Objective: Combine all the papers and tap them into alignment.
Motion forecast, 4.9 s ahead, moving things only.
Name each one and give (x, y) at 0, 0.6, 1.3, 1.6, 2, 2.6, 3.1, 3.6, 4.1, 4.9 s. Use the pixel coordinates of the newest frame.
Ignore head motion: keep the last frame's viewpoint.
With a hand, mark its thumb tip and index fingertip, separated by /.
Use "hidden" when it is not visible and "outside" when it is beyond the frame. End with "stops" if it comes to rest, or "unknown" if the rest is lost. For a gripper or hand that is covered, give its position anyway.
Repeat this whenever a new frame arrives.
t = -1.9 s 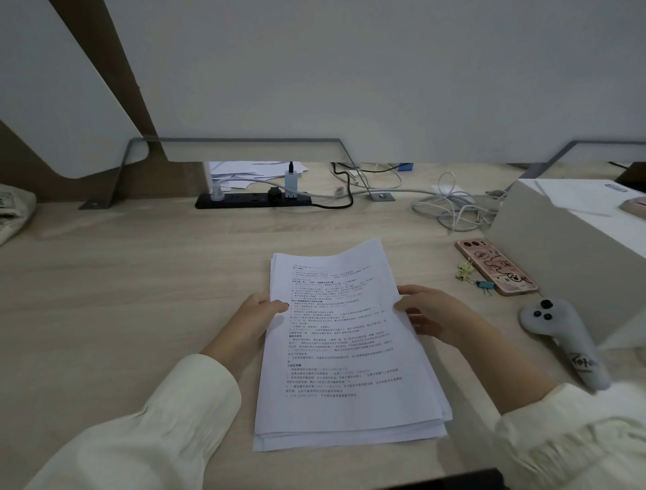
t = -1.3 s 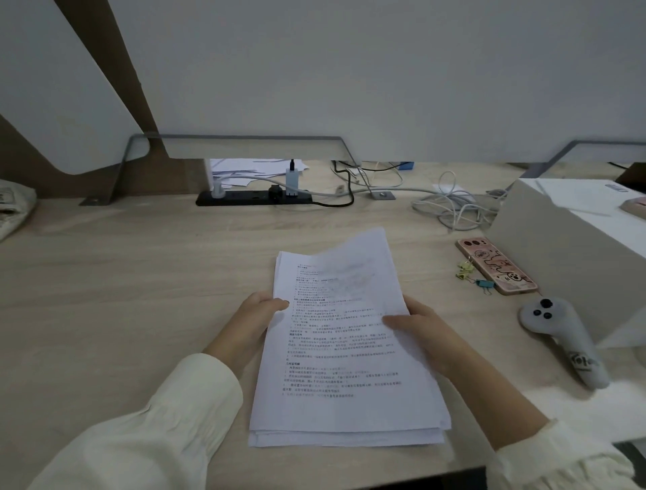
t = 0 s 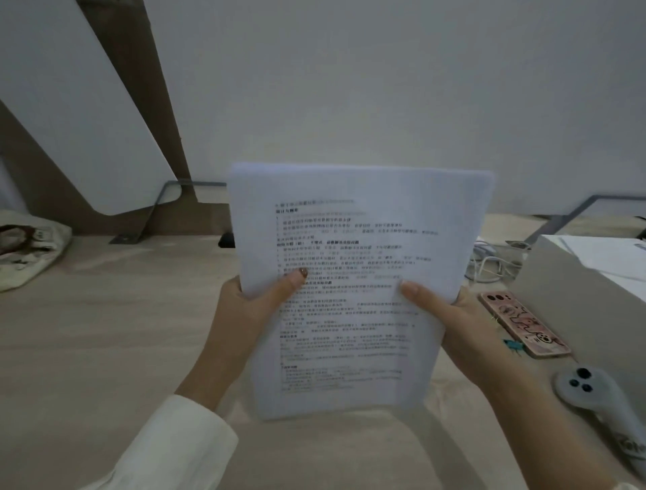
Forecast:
stack of printed papers: (348, 291) (339, 306) (338, 304) (343, 313) (324, 279) (260, 349) (277, 329) (282, 336) (294, 300) (289, 280)
left hand: (303, 276)/(301, 261) (312, 325)/(304, 307) (236, 186)/(269, 183) (412, 196)/(386, 135) (332, 191)/(323, 209) (183, 366)/(196, 330) (191, 365)/(202, 325) (198, 383)/(217, 344) (127, 274)/(196, 282) (211, 287)/(220, 270)
right hand: (403, 284)/(390, 274) (377, 332)/(362, 314) (372, 337)/(355, 319) (374, 336)/(357, 318) (383, 339)/(371, 328) (343, 340)/(332, 324) (362, 355)/(344, 320) (348, 352)/(342, 330) (329, 344)/(323, 327) (354, 298)/(344, 272)

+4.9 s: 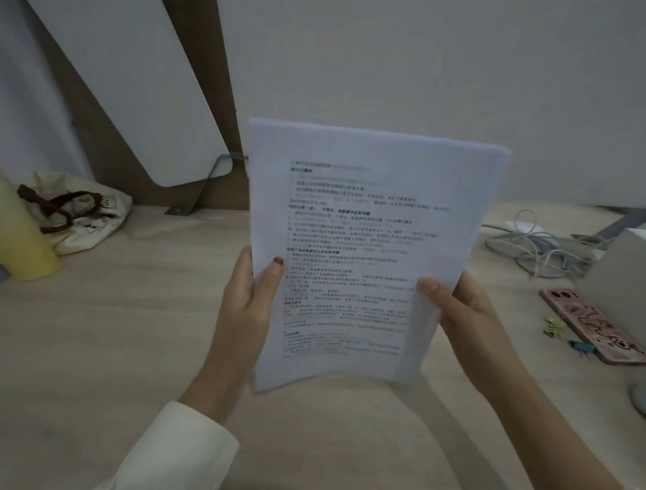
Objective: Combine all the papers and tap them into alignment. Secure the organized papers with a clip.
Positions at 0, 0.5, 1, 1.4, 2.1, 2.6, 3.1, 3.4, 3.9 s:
stack of printed papers: (358, 258) (361, 266) (383, 364) (392, 374) (351, 359) (315, 352) (317, 345) (311, 345) (316, 341)
yellow binder clip: (555, 323) (555, 323) (555, 323) (506, 313) (427, 297) (390, 297) (326, 260) (289, 283) (288, 289)
left hand: (281, 258)/(291, 242) (286, 304)/(296, 292) (312, 294)/(319, 311) (326, 309)/(327, 318) (293, 303)/(296, 311) (253, 301)/(258, 309) (250, 299)/(255, 307) (251, 302)/(253, 310) (252, 286)/(256, 291)
right hand: (426, 281)/(414, 253) (421, 307)/(411, 282) (436, 358)/(418, 344) (531, 329)/(534, 314) (420, 316)/(419, 297) (397, 282)/(398, 272) (330, 251)/(327, 259) (293, 271)/(291, 279) (290, 278)/(281, 286)

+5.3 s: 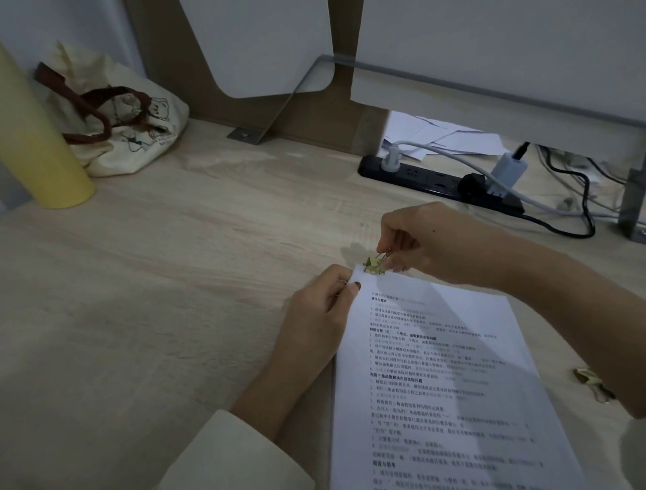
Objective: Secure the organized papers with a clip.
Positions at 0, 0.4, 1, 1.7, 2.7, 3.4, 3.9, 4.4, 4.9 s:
stack of printed papers: (444, 384) (444, 380) (446, 378) (446, 402) (453, 416) (443, 408) (447, 397) (439, 389) (435, 391)
yellow binder clip: (374, 266) (373, 264) (376, 266) (382, 288) stops
yellow binder clip: (586, 377) (586, 377) (586, 377) (586, 377) (419, 298) (385, 291) (427, 282) stops
left hand: (357, 282)/(360, 291) (359, 279)/(365, 288) (359, 278)/(364, 286) (355, 280)/(362, 272) (378, 275)/(379, 272) (384, 287)/(386, 292) (383, 289)/(377, 294) (374, 285)/(376, 284) (374, 284)/(378, 283)
right hand: (376, 265)/(380, 260) (368, 262)/(377, 252) (374, 262)/(378, 254) (527, 312)/(528, 312) (433, 291)/(417, 302) (395, 275)/(373, 291) (429, 270)/(423, 274) (432, 268)/(427, 270) (432, 272)/(417, 271)

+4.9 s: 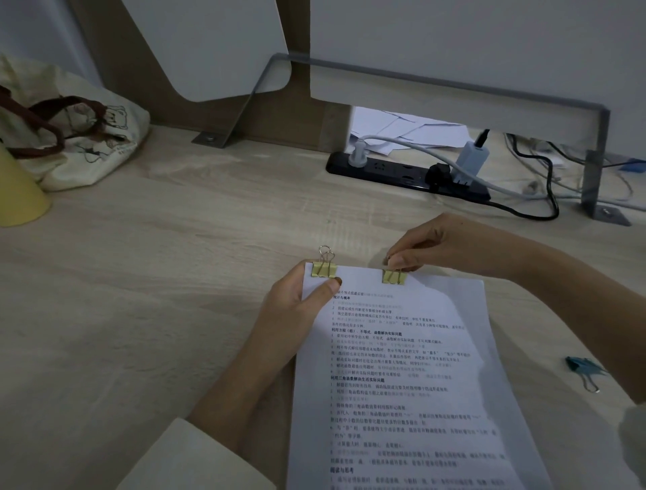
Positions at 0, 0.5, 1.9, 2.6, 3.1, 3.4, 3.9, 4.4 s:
stack of printed papers: (404, 382) (393, 393) (393, 393) (395, 393) (398, 394) (396, 393) (373, 359) (189, 280)
yellow binder clip: (324, 269) (324, 269) (324, 269) (324, 269) (324, 269) (324, 269) (295, 251) (134, 166)
yellow binder clip: (394, 276) (380, 285) hidden hidden hidden hidden (361, 244) (216, 170)
teal binder clip: (582, 366) (582, 366) (500, 279) (461, 290) (464, 295) (463, 292) (441, 254) (276, 176)
left hand: (335, 280)/(341, 279) (334, 289)/(330, 250) (466, 315)/(421, 278) (449, 285)/(442, 291) (451, 280)/(445, 282) (451, 276)/(446, 279) (397, 292)/(395, 245) (164, 330)/(160, 279)
right hand: (389, 264)/(377, 264) (569, 346)/(569, 331) (505, 262)/(496, 265) (458, 273)/(448, 275) (458, 277)/(446, 280) (470, 285)/(445, 288) (448, 330)/(435, 326) (271, 229)/(270, 217)

